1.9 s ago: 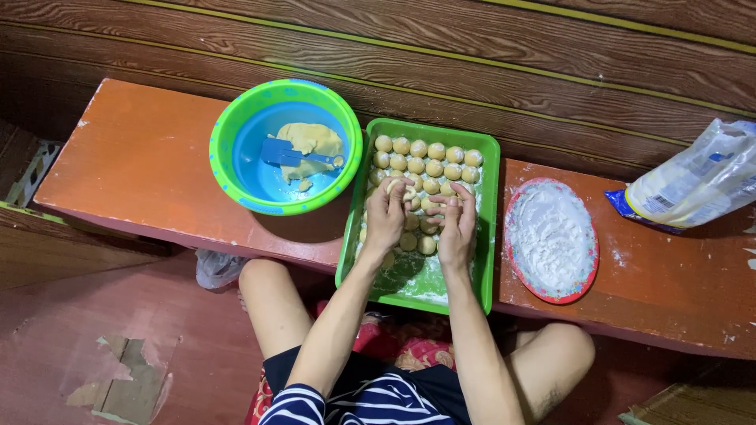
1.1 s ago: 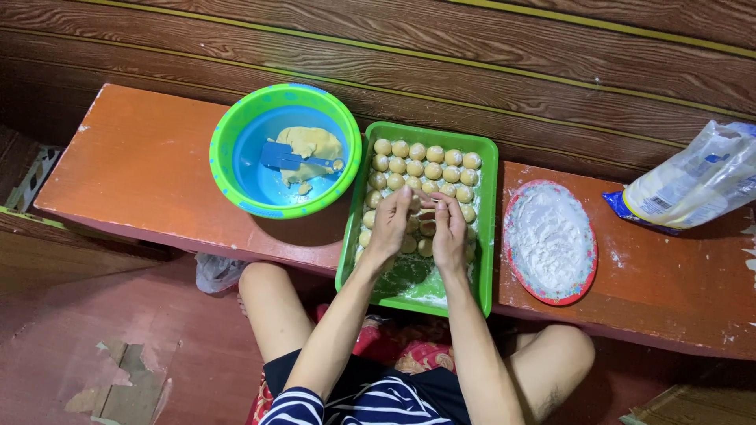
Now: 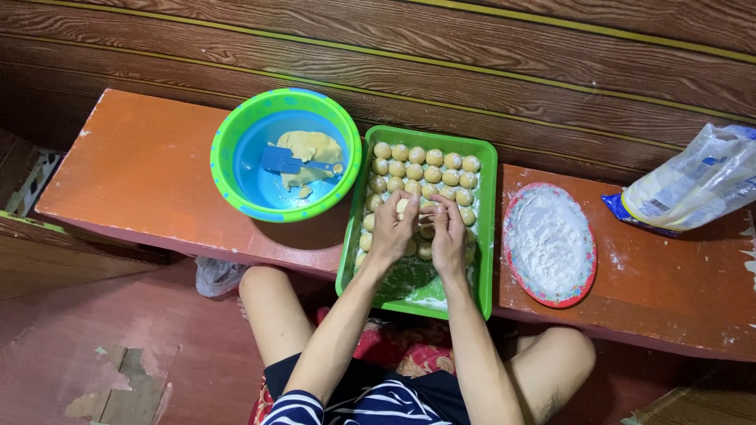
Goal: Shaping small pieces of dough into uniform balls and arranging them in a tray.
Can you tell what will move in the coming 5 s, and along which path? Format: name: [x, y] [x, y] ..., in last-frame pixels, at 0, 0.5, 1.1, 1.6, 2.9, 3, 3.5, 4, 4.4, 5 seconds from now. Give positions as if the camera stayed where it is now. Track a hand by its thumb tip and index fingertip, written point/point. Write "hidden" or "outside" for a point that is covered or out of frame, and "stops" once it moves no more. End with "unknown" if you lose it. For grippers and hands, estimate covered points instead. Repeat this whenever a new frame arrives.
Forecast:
small piece of yellow dough: [404, 207] [425, 212] [421, 207] [419, 202] [402, 188] [410, 192] [405, 205] [411, 197] [452, 212] [453, 215]
left hand: [414, 195]/[419, 211] [430, 216]/[432, 174] [448, 222]/[446, 194] [422, 201]/[426, 187] [408, 195]/[413, 180] [427, 209]/[418, 180] [394, 184]/[416, 210] [405, 194]/[424, 187] [399, 184]/[408, 174] [400, 185]/[407, 183]
right hand: [441, 208]/[431, 197] [432, 201]/[415, 213] [445, 206]/[434, 205] [451, 205]/[432, 190] [450, 206]/[433, 198] [452, 205]/[444, 193] [438, 208]/[435, 196] [431, 209]/[430, 187] [444, 209]/[442, 198] [452, 207]/[453, 191]

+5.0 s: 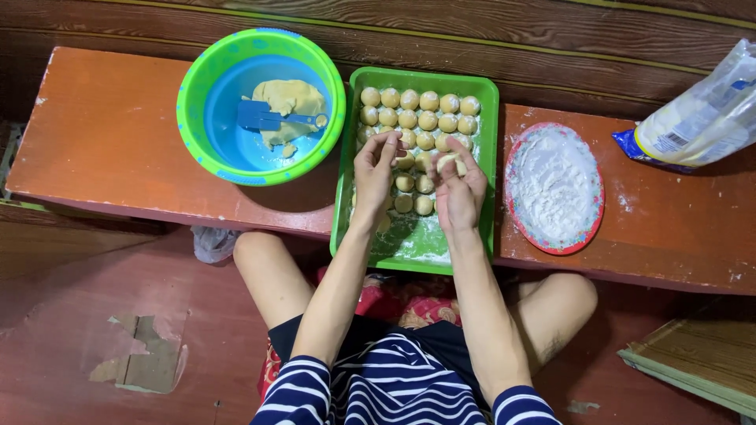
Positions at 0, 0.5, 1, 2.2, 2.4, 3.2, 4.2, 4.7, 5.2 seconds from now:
small piece of yellow dough: [451, 165] [450, 157] [440, 166] [447, 165] [446, 162] [445, 161] [434, 157] [442, 166] [445, 164]
left hand: [391, 135]/[398, 133] [399, 137]/[404, 135] [406, 139]/[408, 134] [389, 134]/[403, 137] [390, 135]/[404, 137] [397, 138]/[407, 139] stops
right hand: [450, 156]/[450, 138] [456, 153]/[446, 138] [444, 157]/[437, 141] [449, 158]/[447, 148] [447, 156]/[449, 140] [451, 153]/[438, 143] [430, 163]/[436, 137] [447, 161]/[446, 146] [449, 160]/[464, 135]

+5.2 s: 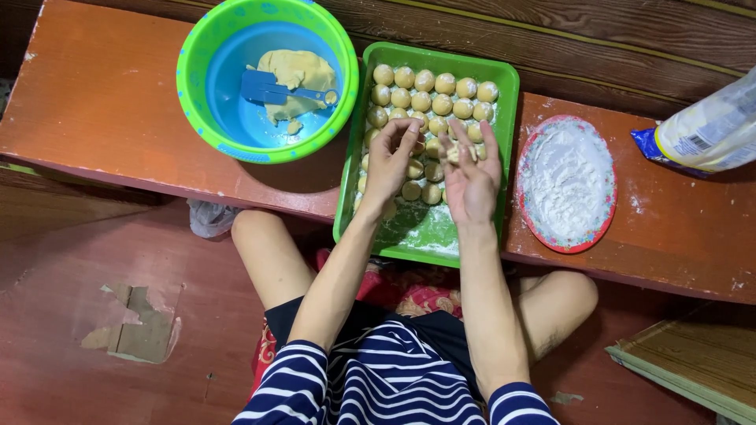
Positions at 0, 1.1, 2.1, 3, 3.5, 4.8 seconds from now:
left hand: [416, 124]/[422, 122] [416, 124]/[424, 124] [418, 124]/[423, 123] [427, 130]/[432, 129] [429, 129]/[432, 129] [460, 166]/[458, 135]
right hand: [464, 149]/[480, 123] [472, 141]/[456, 134] [454, 148]/[458, 130] [469, 146]/[477, 122] [479, 146]/[477, 130] [475, 144]/[459, 123]

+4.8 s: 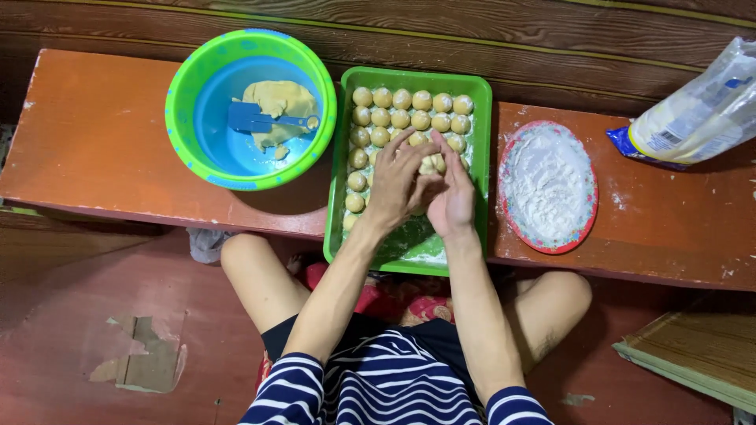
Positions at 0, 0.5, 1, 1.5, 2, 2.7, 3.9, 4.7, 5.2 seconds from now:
left hand: [441, 178]/[438, 148] [417, 149]/[435, 151] [369, 160]/[408, 129] [377, 171]/[411, 138] [389, 187]/[427, 155] [336, 278]/[370, 168] [307, 196]/[380, 155] [343, 248]/[379, 182] [325, 220]/[387, 166]
right hand: [456, 155]/[440, 136] [467, 145]/[452, 135] [402, 188]/[417, 115] [406, 187]/[414, 127] [396, 245]/[400, 150] [360, 236]/[378, 156] [358, 233]/[375, 154] [368, 257]/[389, 172] [368, 271]/[383, 180]

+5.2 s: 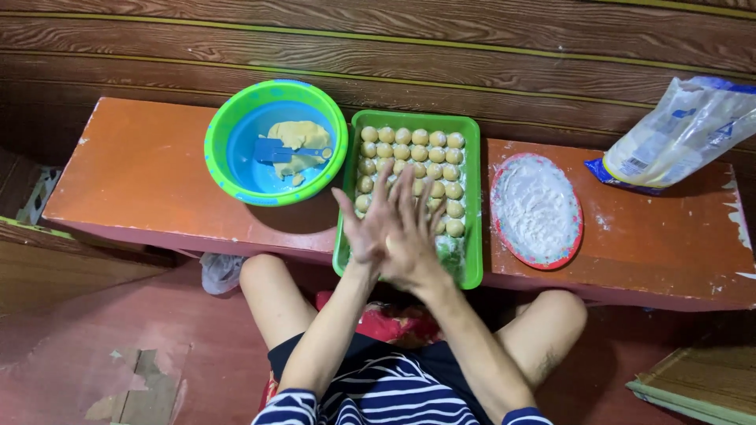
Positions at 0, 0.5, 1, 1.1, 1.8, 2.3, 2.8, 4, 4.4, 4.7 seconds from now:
left hand: [332, 218]/[384, 174] [347, 251]/[380, 191] [332, 195]/[400, 166] [334, 206]/[380, 165] [357, 252]/[367, 188] [346, 196]/[408, 176] [348, 245]/[376, 199] [341, 262]/[347, 199] [331, 271]/[335, 205] [332, 210]/[374, 171]
right hand: [369, 260]/[381, 184] [357, 274]/[364, 194] [363, 254]/[379, 176] [348, 269]/[357, 188] [364, 234]/[383, 173] [366, 245]/[376, 185] [368, 240]/[382, 179] [350, 254]/[365, 192] [348, 238]/[362, 178] [336, 270]/[342, 197]

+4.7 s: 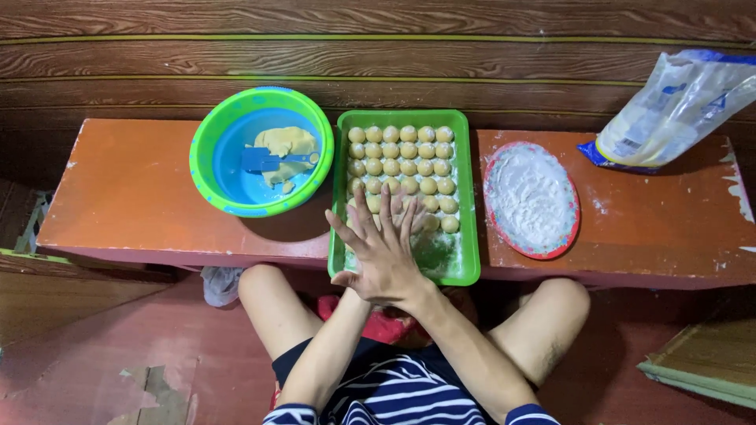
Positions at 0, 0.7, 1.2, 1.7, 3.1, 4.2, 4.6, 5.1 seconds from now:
small piece of yellow dough: hidden [380, 239] [331, 214] [334, 218] [336, 219] hidden hidden hidden
left hand: [320, 219]/[362, 176] [360, 205]/[382, 204] [341, 191]/[344, 189] [345, 194]/[347, 192] [347, 196]/[350, 195] [388, 202]/[398, 175] [335, 198]/[395, 167] [348, 210]/[374, 180]
right hand: [331, 279]/[332, 204] [370, 198]/[374, 163] [537, 223]/[525, 198] [535, 202]/[532, 198] [425, 253]/[418, 252] [409, 196]/[413, 155] [390, 200]/[400, 153] [365, 212]/[374, 159]

